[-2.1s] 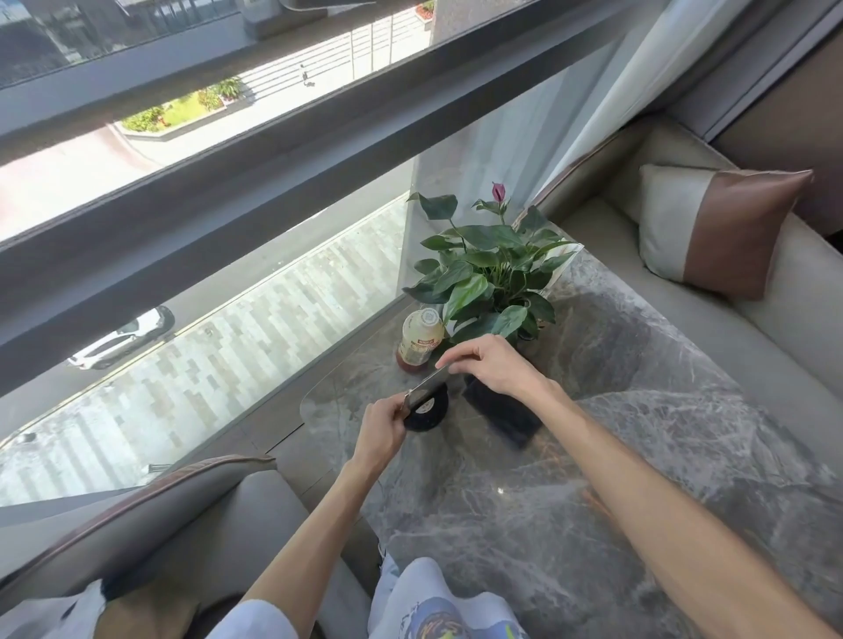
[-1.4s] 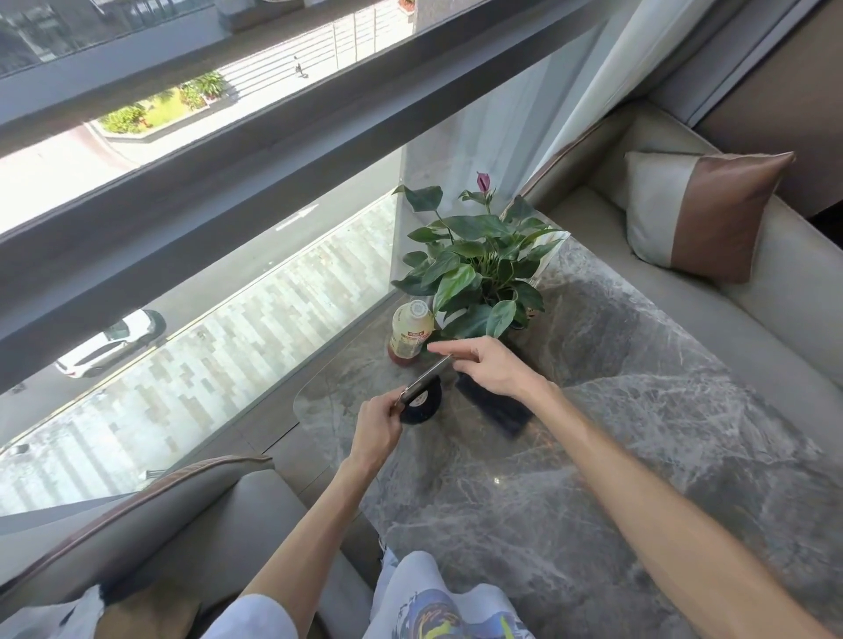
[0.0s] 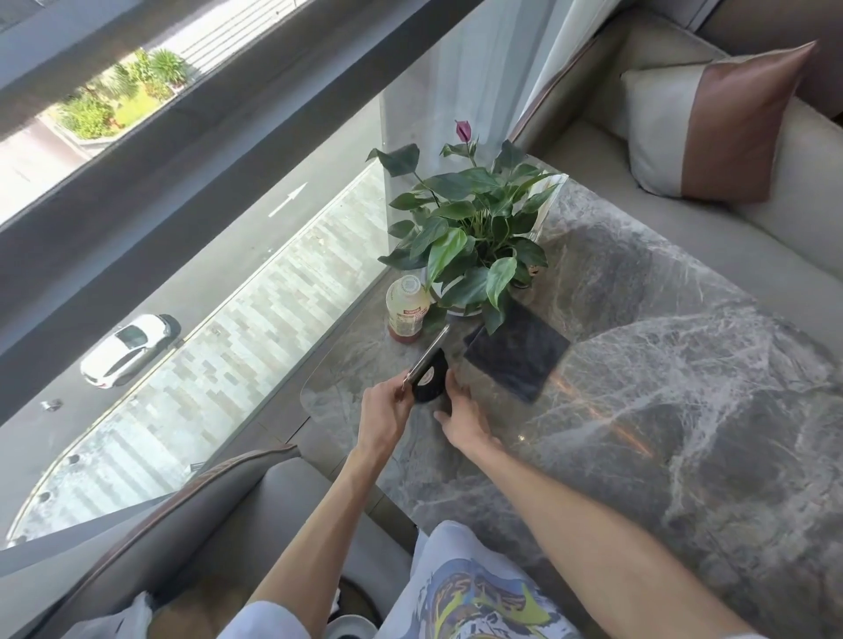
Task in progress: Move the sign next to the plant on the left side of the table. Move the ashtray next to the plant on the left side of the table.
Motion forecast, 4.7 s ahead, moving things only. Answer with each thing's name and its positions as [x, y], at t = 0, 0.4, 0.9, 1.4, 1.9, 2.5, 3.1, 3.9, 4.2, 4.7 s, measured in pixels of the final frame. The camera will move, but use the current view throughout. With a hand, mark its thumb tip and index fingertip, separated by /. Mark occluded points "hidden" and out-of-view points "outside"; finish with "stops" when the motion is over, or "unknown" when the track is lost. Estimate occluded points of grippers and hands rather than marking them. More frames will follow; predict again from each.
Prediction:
round gold ashtray: hidden hidden hidden outside outside outside outside [679, 617] [579, 554] [384, 438]
left hand: [408, 389]/[412, 401] [413, 392]/[412, 396] [551, 500]/[533, 494] outside outside outside outside outside/[652, 599] [557, 583]/[548, 533] [361, 459]/[360, 431]
right hand: [439, 411]/[451, 367] [435, 403]/[446, 369] [642, 541]/[639, 519] outside outside outside outside [714, 624]/[697, 583] [619, 559]/[603, 522] [409, 440]/[413, 428]

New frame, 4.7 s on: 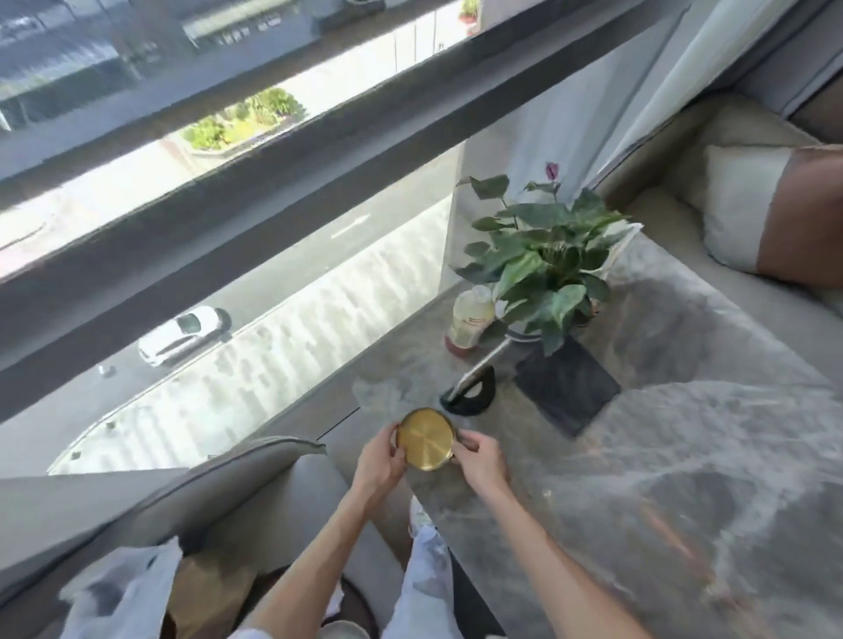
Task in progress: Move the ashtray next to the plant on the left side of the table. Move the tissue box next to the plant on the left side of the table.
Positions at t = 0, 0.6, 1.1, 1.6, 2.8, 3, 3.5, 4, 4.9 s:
round gold ashtray: [425, 439] [410, 410] [481, 451] [510, 436] [510, 443] [509, 443] [516, 438] stops
left hand: [402, 452]/[404, 427] [384, 411]/[395, 391] [458, 463]/[456, 437] [492, 446]/[485, 418] [499, 451]/[486, 417] [494, 458]/[481, 421] [498, 456]/[482, 441] [671, 604]/[652, 565] outside
right hand: [450, 445]/[454, 436] [430, 426]/[429, 415] [505, 462]/[503, 451] [536, 434]/[535, 430] [537, 442]/[539, 435] [535, 452]/[538, 441] [540, 473]/[551, 450] outside outside

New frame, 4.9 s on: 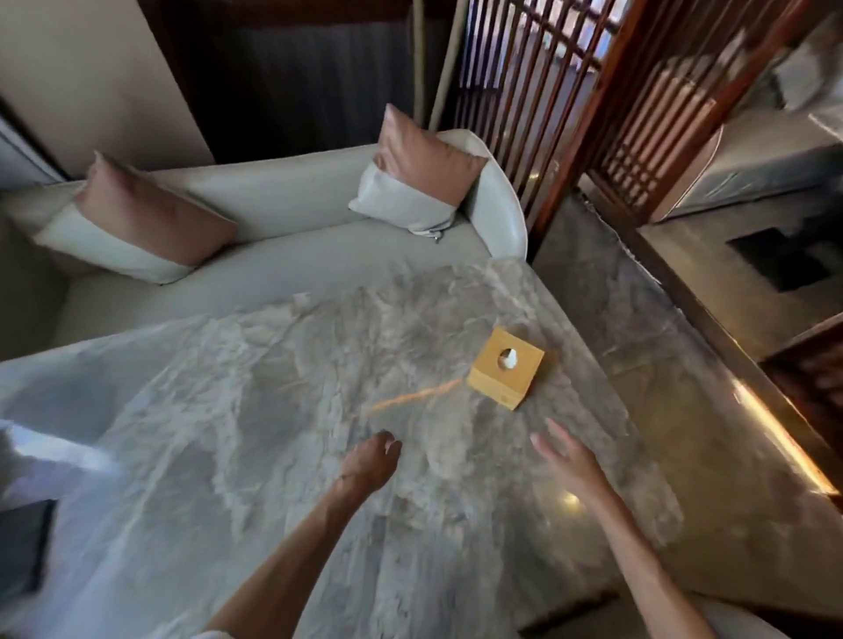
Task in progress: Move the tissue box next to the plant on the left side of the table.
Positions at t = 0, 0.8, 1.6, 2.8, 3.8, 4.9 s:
square yellow tissue box: [506, 366] [492, 372] outside outside outside outside
left hand: [397, 442]/[393, 443] [488, 382]/[471, 365] outside outside outside outside
right hand: [531, 439]/[542, 420] [515, 359]/[515, 355] [201, 613]/[200, 592] outside outside outside

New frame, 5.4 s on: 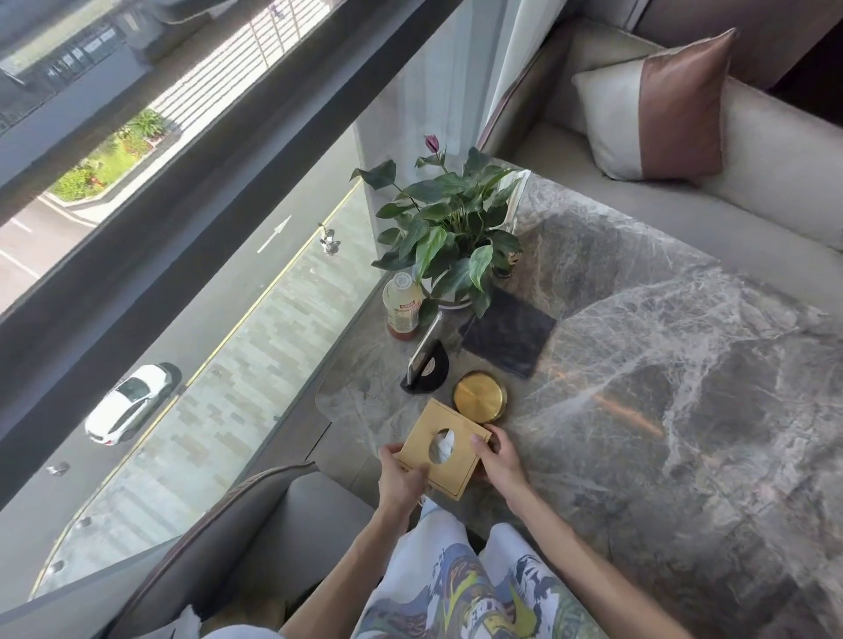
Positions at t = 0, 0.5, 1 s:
right hand: [468, 438]/[477, 429] [474, 434]/[476, 446] [476, 434]/[479, 446]

